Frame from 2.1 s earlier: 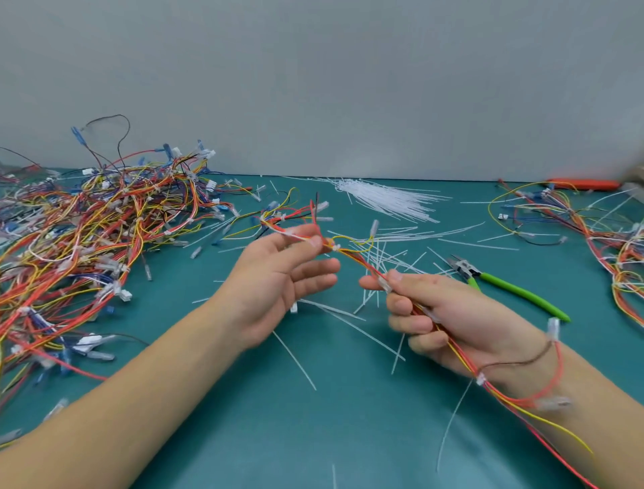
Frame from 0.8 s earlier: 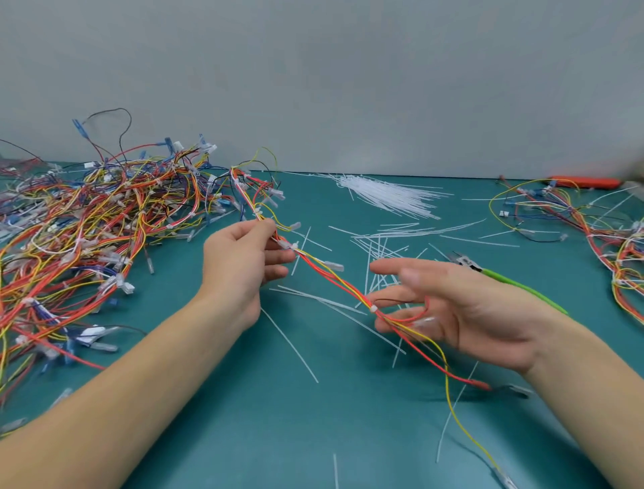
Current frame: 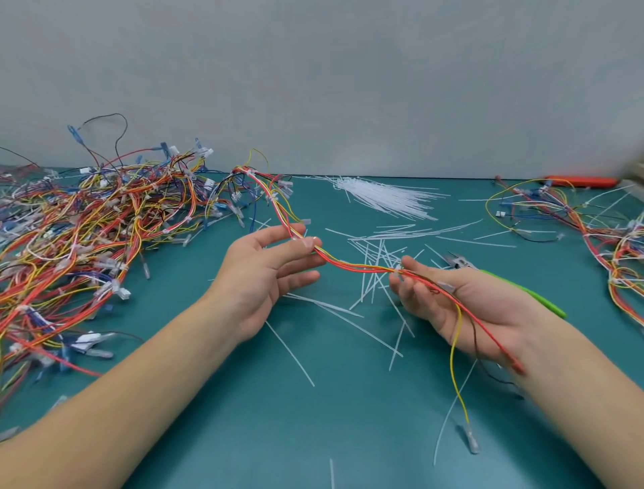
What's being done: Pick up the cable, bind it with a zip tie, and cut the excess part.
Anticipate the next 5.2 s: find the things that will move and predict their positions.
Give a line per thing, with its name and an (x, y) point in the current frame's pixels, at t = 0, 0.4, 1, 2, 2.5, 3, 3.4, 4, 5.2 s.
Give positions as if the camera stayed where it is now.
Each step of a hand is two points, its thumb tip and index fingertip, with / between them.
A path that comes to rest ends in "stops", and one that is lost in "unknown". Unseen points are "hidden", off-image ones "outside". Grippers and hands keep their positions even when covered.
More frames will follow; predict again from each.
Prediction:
red and yellow wire harness: (337, 262) (330, 284) (330, 306) (14, 160) (94, 206) hidden hidden hidden hidden
red and yellow wire harness: (607, 257) (607, 257) (607, 257) (607, 257) (607, 257) (607, 257) (607, 257) (607, 257) outside
left hand: (311, 242)/(306, 227) (317, 261)/(322, 243) (343, 247)/(343, 259) (76, 75)/(95, 62) unknown
right hand: (408, 271)/(390, 256) (385, 332)/(360, 304) (341, 363)/(314, 344) (292, 402)/(261, 382) (306, 396)/(281, 377) (382, 280)/(371, 276) (466, 257)/(460, 254) (589, 258)/(612, 266) outside

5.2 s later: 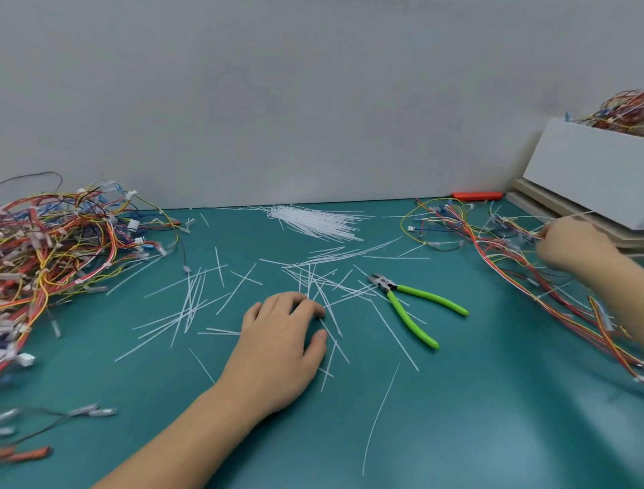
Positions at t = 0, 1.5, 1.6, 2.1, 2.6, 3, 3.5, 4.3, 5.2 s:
red and yellow wire harness: (543, 247) (603, 90) (596, 63) (508, 94) (329, 159) (294, 309) (303, 294) (271, 330) (244, 336)
left hand: (323, 325)/(326, 311) (323, 326)/(326, 313) (323, 323)/(326, 310) (322, 323)/(321, 316) (257, 266)/(272, 256) (222, 278)/(239, 258) (244, 266)/(235, 249) (222, 249)/(235, 250) (240, 266)/(231, 239)
right hand: (547, 248)/(547, 247) outside/(573, 12) outside/(564, 3) unknown

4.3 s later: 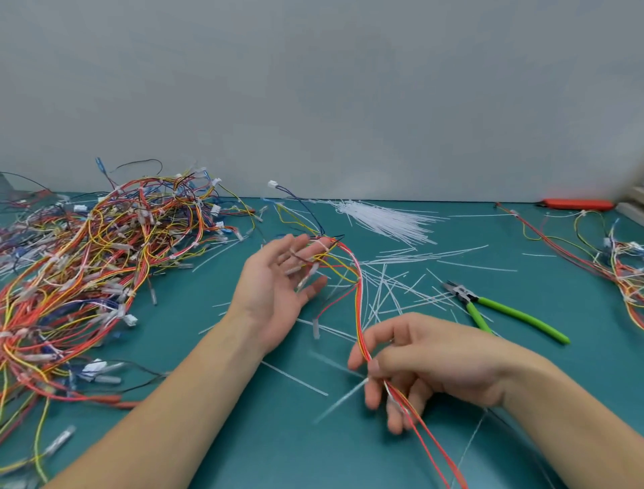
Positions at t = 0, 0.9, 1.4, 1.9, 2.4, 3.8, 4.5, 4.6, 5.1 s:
red and yellow wire harness: (360, 328) (336, 333) (347, 318) (332, 327) (308, 347) (312, 334) (315, 337) (316, 339) (340, 333)
left hand: (302, 239)/(313, 241) (319, 257)/(312, 230) (294, 234)/(292, 202) (287, 238)/(298, 208) (302, 259)/(321, 219) (270, 245)/(276, 219) (274, 250)/(280, 226) (278, 252)/(284, 229) (289, 254)/(279, 257)
right hand: (369, 372)/(353, 366) (392, 407)/(355, 412) (389, 395)/(351, 396) (365, 376)/(350, 378) (391, 281)/(394, 257) (453, 257)/(439, 247) (442, 279)/(441, 273) (439, 279)/(438, 272) (438, 268)/(445, 271)

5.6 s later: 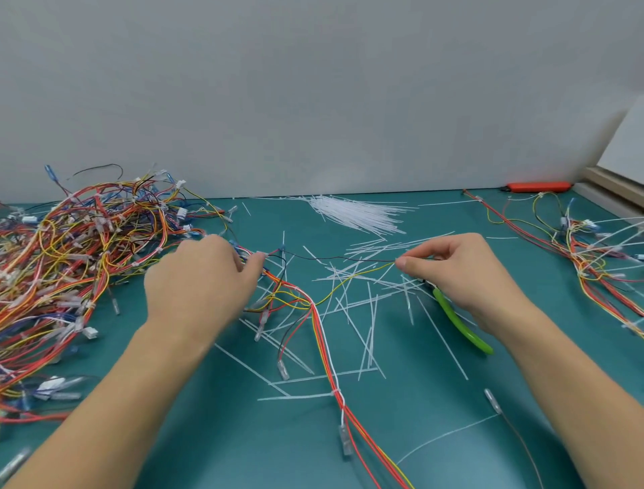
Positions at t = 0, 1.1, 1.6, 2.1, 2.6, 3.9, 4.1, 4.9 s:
red and yellow wire harness: (320, 333) (327, 345) (324, 347) (325, 347) (325, 348) (325, 337) (324, 336) (330, 335)
left hand: (260, 248)/(232, 280) (400, 271)/(397, 270) (384, 273)/(384, 277) (387, 279)/(387, 285) (393, 278)/(387, 283) (322, 291)/(327, 286) (327, 279)/(339, 293) (350, 280)/(350, 283)
right hand: (393, 258)/(402, 259) (399, 250)/(399, 272) (405, 257)/(414, 280) (384, 263)/(382, 266) (395, 262)/(394, 263) (380, 275)/(369, 255) (356, 287)/(346, 269) (358, 264)/(359, 269)

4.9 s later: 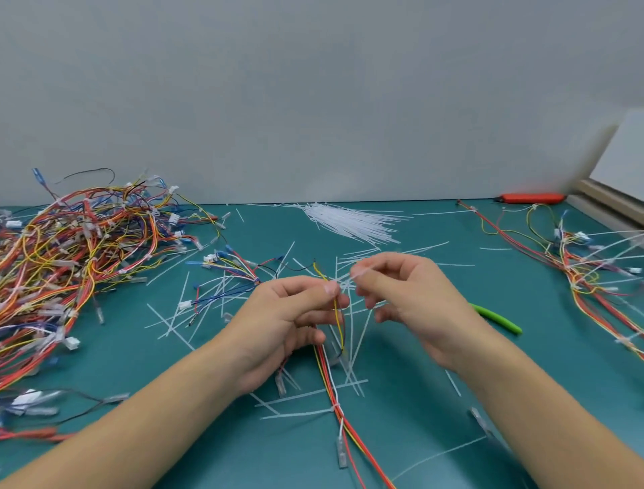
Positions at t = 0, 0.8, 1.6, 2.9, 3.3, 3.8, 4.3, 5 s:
red and yellow wire harness: (321, 348) (324, 339) (322, 337) (324, 339) (324, 341) (326, 369) (332, 373) (327, 286)
green-handled cutters: (481, 311) (444, 274) (375, 283) (393, 270) (396, 263) (420, 245) (344, 301) (365, 305)
left hand: (342, 292)/(343, 294) (347, 259)/(352, 256) (334, 256)/(343, 249) (347, 262)/(354, 254) (352, 272)/(353, 267) (341, 410)/(347, 396) (343, 401)/(347, 394) (314, 288)/(319, 277)
right hand: (351, 275)/(352, 280) (437, 266)/(427, 285) (396, 274)/(348, 295) (374, 269)/(370, 268) (372, 280)/(377, 263) (399, 259)/(403, 244) (333, 319)/(329, 299) (362, 330)/(339, 319)

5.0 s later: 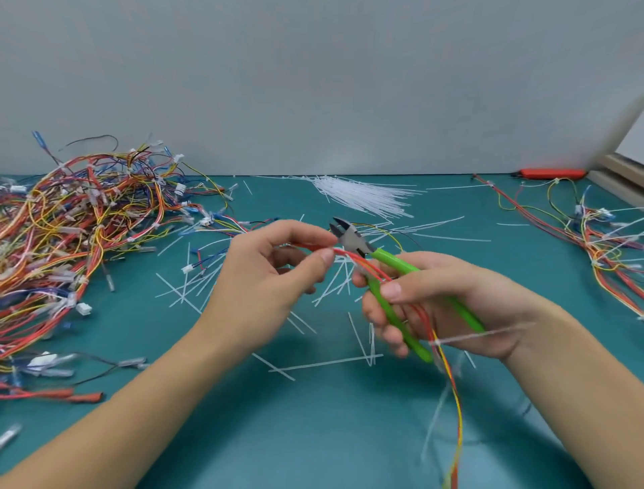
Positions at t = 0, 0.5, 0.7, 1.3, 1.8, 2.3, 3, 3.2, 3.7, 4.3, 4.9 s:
red and yellow wire harness: (342, 254) (307, 220) (301, 198) (295, 237) (291, 226) (298, 236) (298, 226) (297, 222) (274, 217) (251, 205) (259, 214)
green-handled cutters: (387, 270) (423, 223) (421, 231) (392, 235) (390, 233) (400, 239) (414, 229) (409, 233) (391, 245) (409, 243) (364, 279)
left hand: (328, 257)/(333, 245) (289, 225)/(286, 213) (284, 224)/(269, 195) (363, 285)/(361, 277) (350, 271)/(345, 267) (356, 293)/(355, 283) (365, 286)/(362, 269) (360, 283)/(356, 265) (328, 246)/(328, 249) (298, 226)/(301, 228) (311, 240)/(314, 235)
right hand: (379, 299)/(354, 288) (407, 245)/(390, 218) (400, 241)/(395, 223) (358, 264)/(356, 232) (350, 263)/(356, 233) (355, 270)/(371, 251) (362, 250)/(380, 229) (365, 253)/(376, 233) (364, 241)/(358, 242) (384, 246)/(378, 257) (346, 272)/(339, 294)

